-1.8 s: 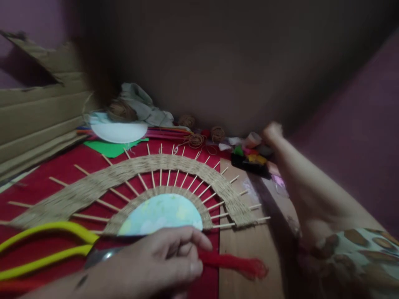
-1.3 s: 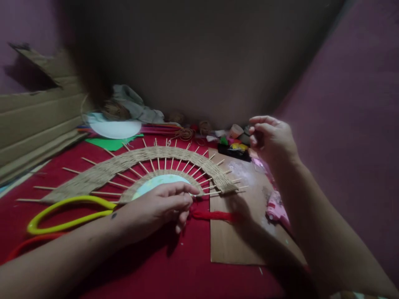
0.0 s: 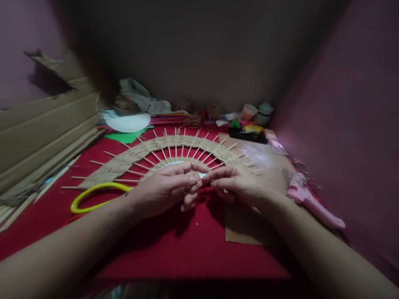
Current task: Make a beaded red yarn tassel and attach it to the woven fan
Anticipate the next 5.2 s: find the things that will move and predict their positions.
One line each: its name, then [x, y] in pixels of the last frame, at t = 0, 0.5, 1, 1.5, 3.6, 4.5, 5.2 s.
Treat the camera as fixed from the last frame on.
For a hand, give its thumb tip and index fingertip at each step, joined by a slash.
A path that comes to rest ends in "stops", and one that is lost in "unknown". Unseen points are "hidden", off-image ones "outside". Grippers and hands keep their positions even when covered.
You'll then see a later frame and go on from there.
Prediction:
red yarn tassel with purple bead: [207, 191] [208, 200] [209, 200] [208, 202] [208, 198] [212, 189] [209, 198]
small pearl bead: hidden hidden hidden [211, 200] [215, 179] [222, 169] [216, 172]
left hand: [201, 178]/[209, 172] [198, 172]/[204, 165] [199, 176]/[198, 165] [210, 198]/[210, 203] [202, 205]/[203, 215] [208, 174]/[212, 175] [207, 177]/[212, 181]
right hand: [210, 188]/[205, 185] [206, 189]/[212, 194] [212, 194]/[217, 195] [212, 200]/[217, 202] [214, 182]/[211, 179] [223, 172]/[220, 168] [217, 169]/[215, 174]

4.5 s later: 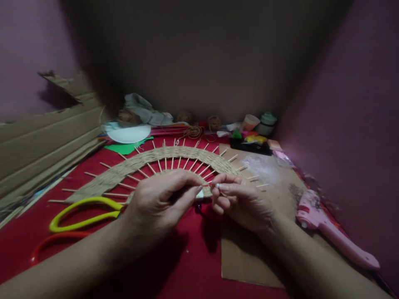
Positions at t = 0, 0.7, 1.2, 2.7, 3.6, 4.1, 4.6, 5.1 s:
red yarn tassel with purple bead: [203, 211] [200, 222] [200, 223] [199, 224] [200, 217] [199, 221] [199, 225] [198, 229]
small pearl bead: [217, 186] [210, 189] [209, 189] [209, 191] [210, 189] [215, 190] [213, 190] [210, 194]
left hand: [200, 192]/[204, 193] [199, 195]/[205, 200] [200, 198]/[203, 203] [199, 196]/[202, 202] [206, 194]/[209, 202] unknown
right hand: [218, 189]/[215, 185] [211, 186]/[210, 191] [209, 188]/[208, 191] [209, 190]/[209, 192] [214, 191]/[214, 186] [216, 193]/[218, 189] [214, 193]/[216, 188] [208, 196]/[210, 191]

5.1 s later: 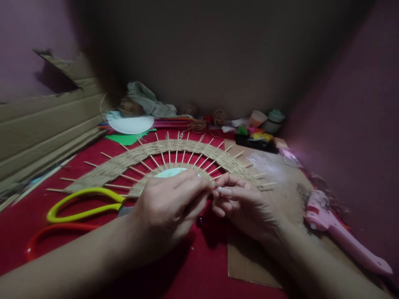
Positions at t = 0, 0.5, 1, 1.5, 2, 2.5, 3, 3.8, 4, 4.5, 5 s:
left hand: [206, 193]/[213, 197] [208, 194]/[212, 199] [210, 195]/[211, 200] [209, 196]/[212, 201] [209, 198]/[212, 201] [209, 197]/[215, 199] [208, 195]/[211, 199] [207, 196]/[208, 201] [208, 197]/[207, 201] [210, 198]/[213, 196] [207, 193]/[206, 202]

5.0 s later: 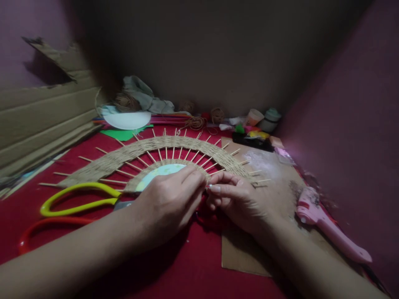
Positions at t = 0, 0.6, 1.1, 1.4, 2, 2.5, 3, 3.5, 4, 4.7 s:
left hand: [203, 188]/[202, 196] [205, 189]/[203, 197] [204, 191]/[206, 194] [204, 189]/[206, 194] [201, 190]/[207, 193] [200, 189]/[204, 198] [203, 191]/[205, 200] [202, 191]/[209, 189] stops

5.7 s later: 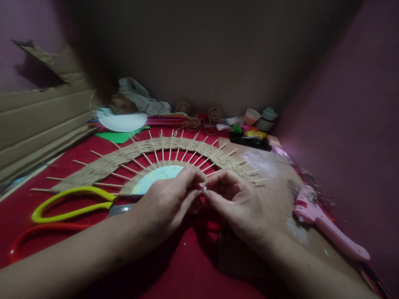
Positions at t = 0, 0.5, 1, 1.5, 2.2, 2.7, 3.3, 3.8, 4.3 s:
red yarn tassel with purple bead: [210, 223] [213, 223] [212, 222] [209, 220] [205, 224] [205, 221] [206, 224] [199, 225] [188, 204]
left hand: [198, 191]/[204, 191] [200, 190]/[204, 195] [199, 190]/[204, 194] [201, 192]/[203, 196] [199, 189]/[202, 196] [200, 193]/[202, 198] [211, 202]/[215, 199] [205, 187]/[205, 194] [186, 153]/[184, 165]
right hand: [200, 193]/[210, 188] [201, 192]/[208, 188] [202, 189]/[207, 186] [205, 184]/[207, 190] [210, 182]/[211, 180] [206, 182]/[209, 188] [214, 186]/[212, 193] [201, 197]/[191, 191] [191, 206]/[190, 213]

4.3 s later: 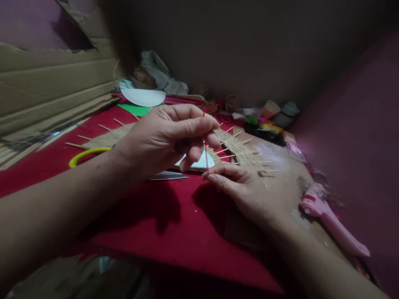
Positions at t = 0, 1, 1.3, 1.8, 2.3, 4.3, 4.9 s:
red yarn tassel with purple bead: [208, 172] [211, 172] [214, 166] [208, 175] [208, 190] [191, 180] [185, 183]
small pearl bead: hidden hidden [203, 152] [194, 151] [189, 153] [181, 147] [179, 145]
left hand: [213, 123]/[211, 133] [188, 96]/[191, 103] [170, 84]/[172, 89] [169, 86]/[172, 90] [171, 90]/[171, 94] [185, 105]/[182, 109] [186, 107]/[184, 112]
right hand: [207, 177]/[205, 183] [210, 178]/[207, 181] [212, 173]/[215, 190] [207, 192]/[200, 198] [213, 223]/[203, 233] unknown

